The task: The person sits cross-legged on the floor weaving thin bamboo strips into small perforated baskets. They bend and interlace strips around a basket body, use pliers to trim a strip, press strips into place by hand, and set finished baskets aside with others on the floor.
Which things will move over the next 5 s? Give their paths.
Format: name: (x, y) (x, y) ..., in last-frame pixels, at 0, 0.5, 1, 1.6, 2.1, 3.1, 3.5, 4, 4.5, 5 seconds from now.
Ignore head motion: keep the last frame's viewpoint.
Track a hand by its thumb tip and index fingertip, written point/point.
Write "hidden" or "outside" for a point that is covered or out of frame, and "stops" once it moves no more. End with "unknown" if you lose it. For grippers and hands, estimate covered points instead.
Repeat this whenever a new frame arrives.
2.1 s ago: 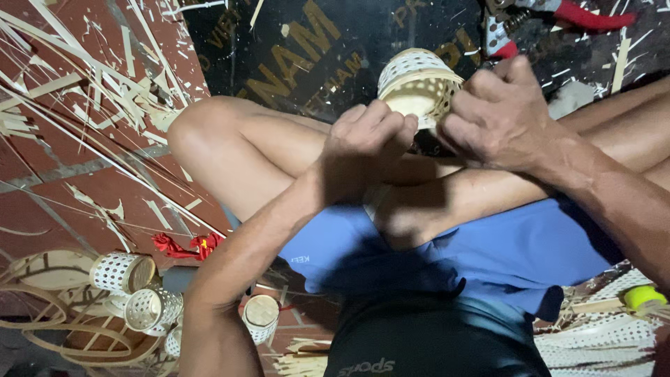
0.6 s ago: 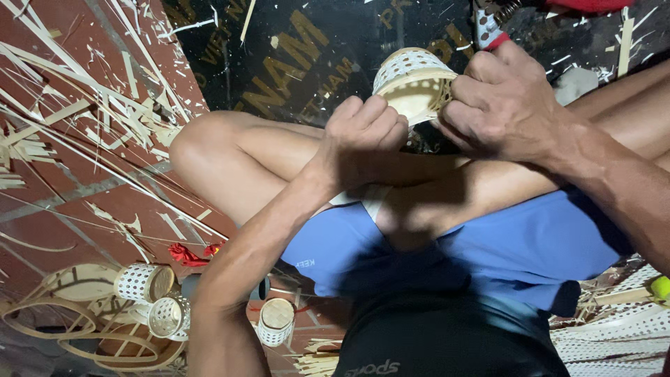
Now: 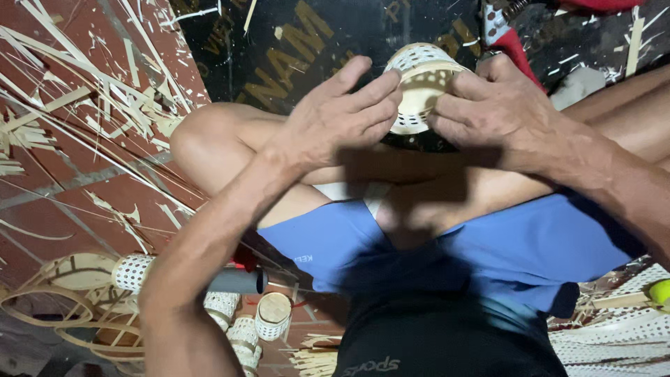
small perforated bamboo basket: (422, 88) (425, 88) (433, 91) (420, 99) (418, 99) (428, 117) (424, 123) (422, 129) (413, 131) (409, 89)
left hand: (383, 123)/(395, 104) (380, 116)/(376, 114) (393, 120)/(385, 112) (402, 101)/(390, 53) (394, 85)/(397, 58) (399, 103)/(401, 87) (409, 107)/(409, 81) (402, 115)/(409, 90) (399, 114)/(404, 100) (373, 89)/(371, 63)
right hand: (454, 130)/(430, 115) (463, 139)/(439, 121) (459, 137)/(449, 130) (442, 80)/(444, 61) (441, 72)/(454, 72) (441, 90)/(437, 70) (438, 95)/(438, 83) (438, 104)/(436, 91) (426, 115)/(425, 97) (453, 61)/(449, 55)

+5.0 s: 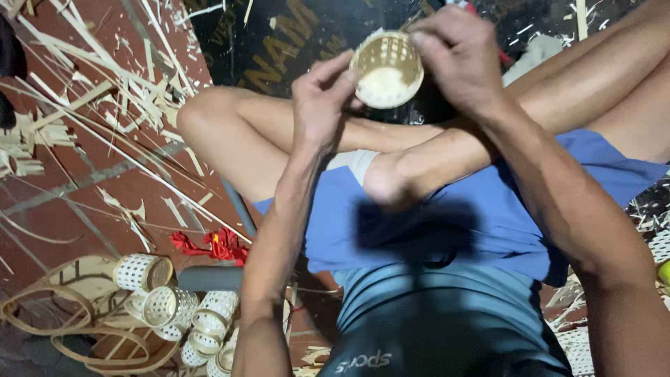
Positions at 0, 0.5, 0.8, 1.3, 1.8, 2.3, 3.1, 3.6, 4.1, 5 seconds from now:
small perforated bamboo basket: (386, 69) (396, 63) (400, 65) (400, 60) (400, 56) (399, 57) (402, 57) (414, 68) (421, 66) (405, 52)
left hand: (355, 71)/(354, 52) (366, 80)/(360, 55) (380, 91)/(364, 56) (382, 84)/(368, 52) (392, 88)/(364, 46) (388, 86)/(363, 50) (382, 82)/(368, 49) (389, 79)/(380, 50) (382, 75)/(384, 48) (385, 32)/(374, 11)
right hand: (420, 39)/(417, 35) (420, 59)/(418, 33) (415, 84)/(420, 28) (416, 77)/(417, 26) (411, 81)/(414, 26) (412, 77)/(420, 30) (432, 46)/(433, 36) (422, 39)/(417, 25) (450, 26)/(449, 13) (456, 39)/(449, 41)

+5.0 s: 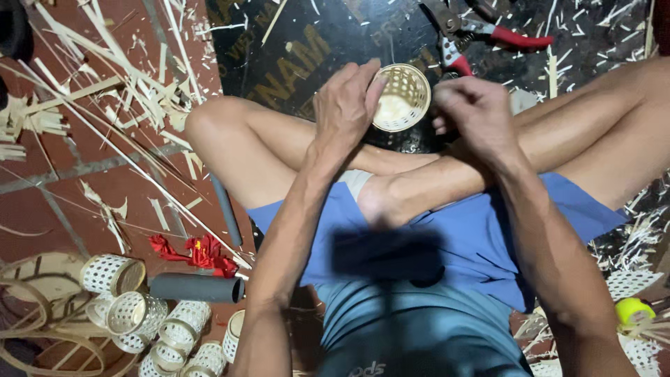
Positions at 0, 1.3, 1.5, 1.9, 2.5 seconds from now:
thin curved bamboo strip: hidden hidden hidden (412, 208) (444, 244)
left hand: (383, 78)/(375, 61) (384, 72)/(384, 59) (370, 91)/(365, 75) (386, 130)/(393, 124) (400, 179)/(410, 175)
right hand: (441, 92)/(435, 92) outside outside (454, 128)/(438, 100) (441, 175)/(425, 155)

